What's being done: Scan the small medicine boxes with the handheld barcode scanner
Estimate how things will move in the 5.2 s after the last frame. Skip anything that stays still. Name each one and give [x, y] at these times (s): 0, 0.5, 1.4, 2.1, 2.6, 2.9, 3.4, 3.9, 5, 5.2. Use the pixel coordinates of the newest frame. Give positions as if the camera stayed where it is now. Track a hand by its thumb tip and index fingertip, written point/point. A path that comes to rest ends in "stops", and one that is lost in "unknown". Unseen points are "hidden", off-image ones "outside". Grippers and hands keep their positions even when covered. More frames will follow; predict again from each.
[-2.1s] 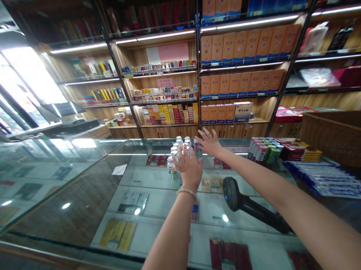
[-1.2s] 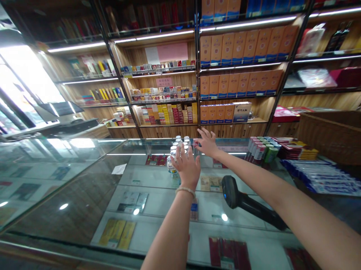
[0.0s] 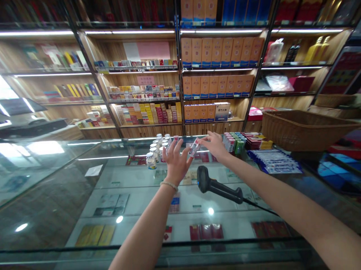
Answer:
small pink and white medicine box: [194, 148] [198, 149] [203, 154] [203, 155] [198, 152] [198, 153] [198, 153] [193, 151] stops
black handheld barcode scanner: [217, 187] [217, 187] [217, 187] [217, 187] [217, 187] [217, 187] [216, 186] [220, 167] [219, 176] [220, 176]
left hand: [192, 155]/[189, 150] [192, 154]/[190, 150] [197, 158]/[196, 152] [197, 159]/[196, 155] [192, 157]/[191, 154] [191, 158]/[191, 154] [191, 157]/[190, 154] [187, 155]/[186, 152] stops
right hand: [197, 139]/[199, 142] [206, 145]/[208, 145] [211, 154]/[211, 152] [210, 153]/[210, 150] [207, 184]/[211, 156] [206, 199]/[211, 165] [210, 191]/[211, 179] [217, 173]/[216, 166] [212, 185]/[209, 179] [212, 185]/[211, 181]

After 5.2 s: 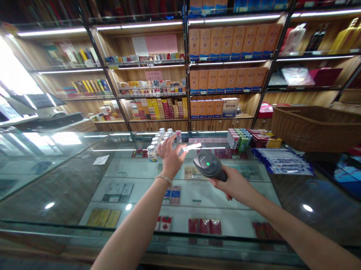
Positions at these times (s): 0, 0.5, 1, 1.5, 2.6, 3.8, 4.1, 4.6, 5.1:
small pink and white medicine box: [192, 147] [192, 147] [192, 147] [193, 147] [194, 147] [204, 146] [205, 147] [206, 150] [211, 147]
black handheld barcode scanner: [216, 172] [215, 171] [212, 178] [210, 182] stops
left hand: [185, 151]/[185, 147] [186, 151]/[185, 147] [186, 150]/[185, 147] [186, 151]/[185, 147] [187, 151]/[186, 147] [198, 152]/[196, 145] [200, 153]/[198, 147] [203, 157]/[201, 157] [209, 154]/[206, 154]
right hand: [208, 181]/[208, 177] [208, 181]/[208, 168] [212, 183]/[209, 171] [210, 187]/[206, 174] [203, 195]/[203, 166] [209, 145]/[211, 141] [209, 145]/[209, 137] [209, 149]/[205, 142] [214, 143]/[215, 137]

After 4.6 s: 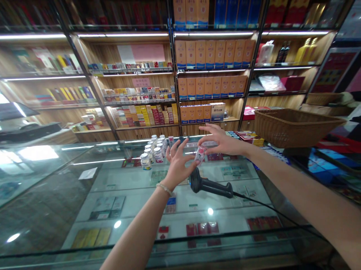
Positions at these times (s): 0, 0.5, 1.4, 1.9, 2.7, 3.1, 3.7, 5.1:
small pink and white medicine box: [200, 154] [205, 150] [229, 142] [227, 147] [228, 149] [228, 148] [227, 146] [227, 144]
left hand: [198, 162]/[195, 162] [203, 158]/[200, 158] [229, 147]/[225, 149] [228, 152]/[224, 153] [225, 154]/[222, 153] [225, 153]/[223, 153] [223, 151]/[222, 151] [221, 150]/[216, 143]
right hand: [203, 153]/[198, 147] [207, 147]/[207, 141] [232, 139]/[230, 136] [231, 145]/[228, 143] [234, 151]/[232, 143] [231, 156]/[231, 156] [231, 156]/[228, 153] [228, 155]/[227, 149]

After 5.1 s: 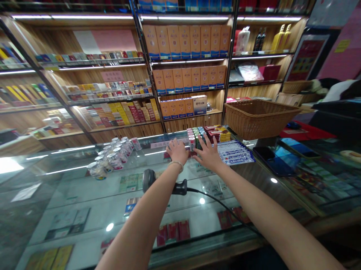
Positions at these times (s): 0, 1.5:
left hand: [187, 151]/[183, 144] [139, 158]/[138, 146]
right hand: [193, 156]/[193, 150] [178, 159]/[175, 146]

